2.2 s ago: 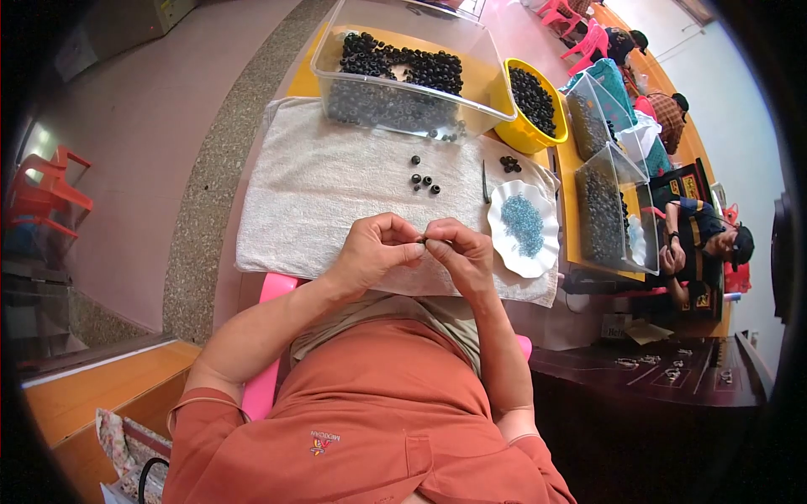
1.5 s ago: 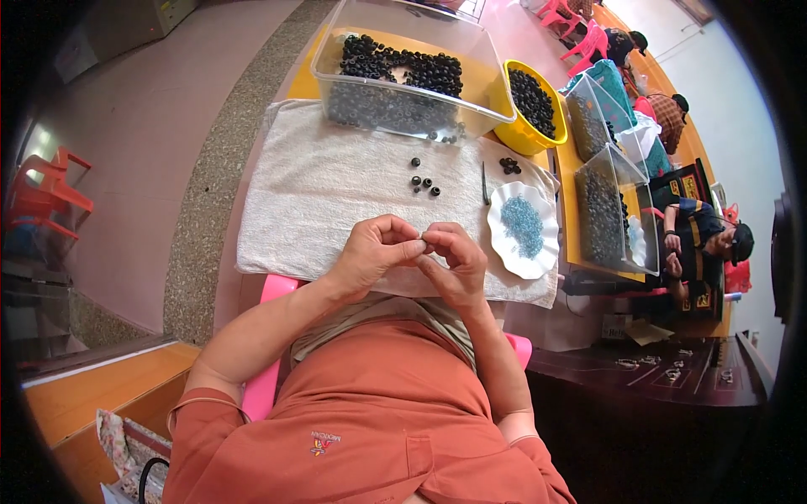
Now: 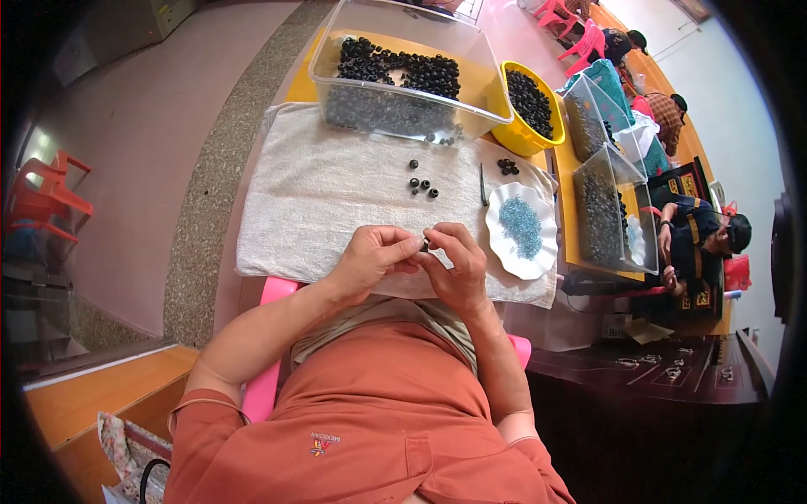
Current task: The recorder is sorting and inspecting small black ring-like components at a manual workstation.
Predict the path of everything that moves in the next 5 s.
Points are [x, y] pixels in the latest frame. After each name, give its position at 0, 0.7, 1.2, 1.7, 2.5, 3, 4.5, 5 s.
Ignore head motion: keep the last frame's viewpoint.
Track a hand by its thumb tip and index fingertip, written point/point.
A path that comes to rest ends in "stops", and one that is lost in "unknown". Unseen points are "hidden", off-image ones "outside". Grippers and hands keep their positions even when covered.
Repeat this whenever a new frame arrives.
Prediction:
black ring-like component: [425, 246] [424, 241] [426, 240] [447, 235] [473, 220] hidden hidden hidden
black ring-like component: [425, 185] [425, 185] [425, 185] [425, 185] [425, 185] [425, 185] [431, 193] [423, 244]
right hand: [420, 253]/[429, 232] [420, 249]/[427, 231] [423, 246]/[430, 230] [443, 240]/[454, 226] [465, 225]/[482, 210] [561, 121]/[573, 114] [430, 201]/[435, 189] [415, 254]/[420, 239]

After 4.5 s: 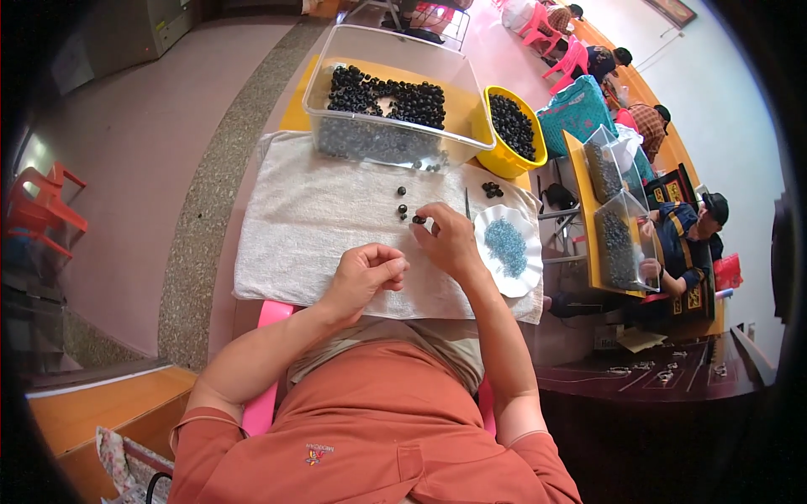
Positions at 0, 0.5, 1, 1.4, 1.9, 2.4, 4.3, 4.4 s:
black ring-like component: [417, 219] [411, 268] stops
right hand: [418, 226]/[422, 214] [404, 277]/[408, 263] [403, 283]/[406, 266] [409, 277]/[403, 261] [429, 269]/[430, 259] [508, 271]/[504, 263] [505, 271]/[499, 268] [505, 273]/[499, 269]

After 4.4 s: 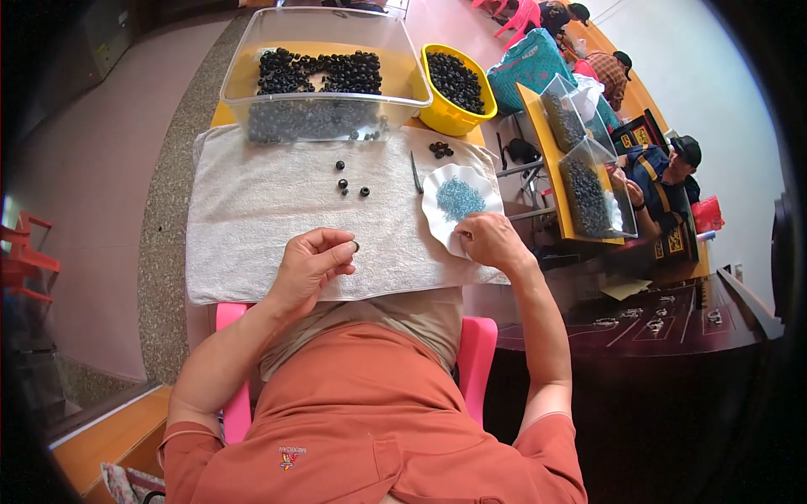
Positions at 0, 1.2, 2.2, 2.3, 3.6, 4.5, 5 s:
small black insert ring: [344, 192] [344, 192] [344, 192] [344, 192] [344, 192] [349, 192] [362, 204]
right hand: [467, 236]/[460, 232] [475, 219]/[474, 215] [384, 248]/[380, 242] [380, 248]/[376, 242] [360, 260]/[359, 251] [352, 198]/[356, 191] [375, 222]/[372, 213]

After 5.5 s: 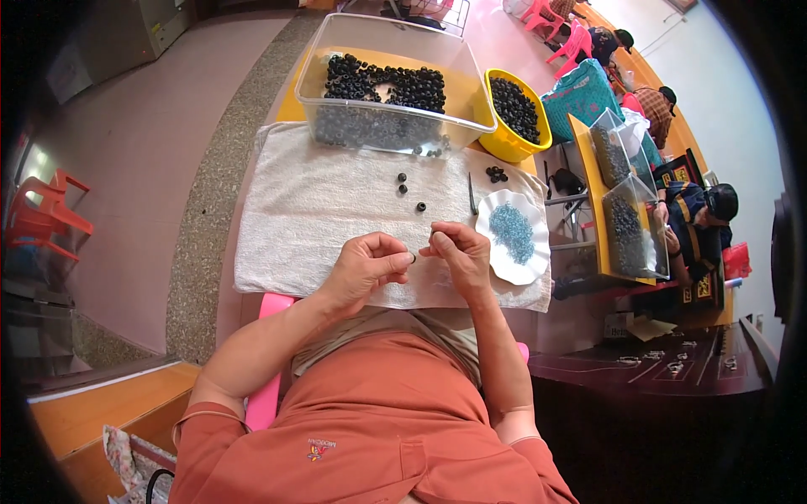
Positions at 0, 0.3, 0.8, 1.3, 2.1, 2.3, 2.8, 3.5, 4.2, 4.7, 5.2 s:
small black insert ring: [432, 232] [431, 239] [421, 254] [416, 257] hidden hidden hidden hidden hidden hidden hidden
left hand: [406, 257]/[404, 252] [406, 257]/[404, 252] [407, 258]/[406, 253] [411, 263]/[411, 258] [408, 255]/[407, 249] [406, 256]/[405, 250] [404, 258]/[400, 248] [408, 257]/[406, 249] [409, 254]/[410, 248] [413, 257]/[419, 260] [409, 257]/[415, 262]
right hand: [438, 235]/[430, 226] [438, 237]/[430, 231] [429, 252]/[424, 251] [422, 257]/[418, 258] [407, 271]/[415, 244] [408, 267]/[417, 243] [402, 269]/[409, 247] [412, 264]/[416, 243] [423, 261]/[430, 237] [418, 267]/[423, 242] [418, 265]/[418, 248]

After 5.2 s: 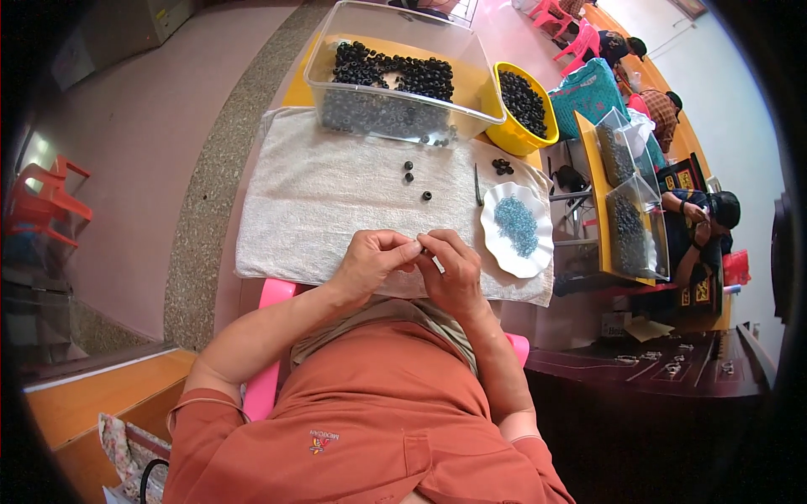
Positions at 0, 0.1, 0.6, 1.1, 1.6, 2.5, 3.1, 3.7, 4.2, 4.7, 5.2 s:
black ring-like component: [424, 249] [424, 247] [423, 248] [422, 250] [422, 250] [550, 154] hidden hidden hidden hidden hidden
black ring-like component: [426, 195] [426, 195] [426, 195] [426, 195] [426, 195] [426, 195] [426, 195] [427, 204] [424, 222] [420, 245] [414, 234]
left hand: [414, 246]/[419, 250] [416, 245]/[420, 250] [415, 247]/[419, 251] [416, 248]/[419, 253] [415, 249]/[419, 254] [414, 248]/[417, 253] [418, 252]/[420, 255] [414, 249]/[417, 248] [413, 246]/[416, 238] [407, 243]/[410, 234] [402, 236]/[406, 228]
right hand: [422, 254]/[424, 236] [420, 255]/[424, 234] [420, 257]/[426, 240] [420, 257]/[428, 240] [419, 258]/[427, 241] [542, 156]/[556, 145] [497, 170]/[498, 162] [431, 214]/[433, 204] [420, 259]/[415, 238] [419, 253]/[414, 235] [466, 252]/[465, 238]

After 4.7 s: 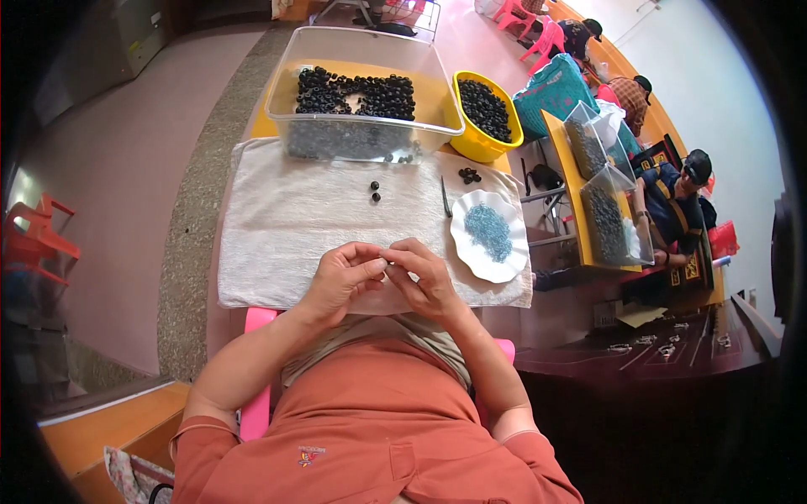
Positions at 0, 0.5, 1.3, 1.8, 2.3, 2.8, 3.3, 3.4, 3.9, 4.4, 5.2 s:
left hand: [379, 262]/[382, 253] [374, 255]/[378, 248] [381, 263]/[384, 255] [381, 263]/[384, 255] [380, 261]/[384, 255] [383, 264]/[386, 255] [386, 269]/[391, 262] [387, 269]/[391, 263] [387, 271]/[391, 263] [381, 263]/[384, 257] [393, 278]/[396, 271]
right hand: [392, 270]/[385, 254] [439, 265]/[435, 251] [472, 249]/[476, 249] [469, 255]/[473, 254] [469, 264]/[466, 259] [422, 267]/[422, 267] [400, 266]/[401, 268] [399, 266]/[401, 268] [396, 262]/[393, 264] [393, 272]/[389, 257] [417, 139]/[415, 140]

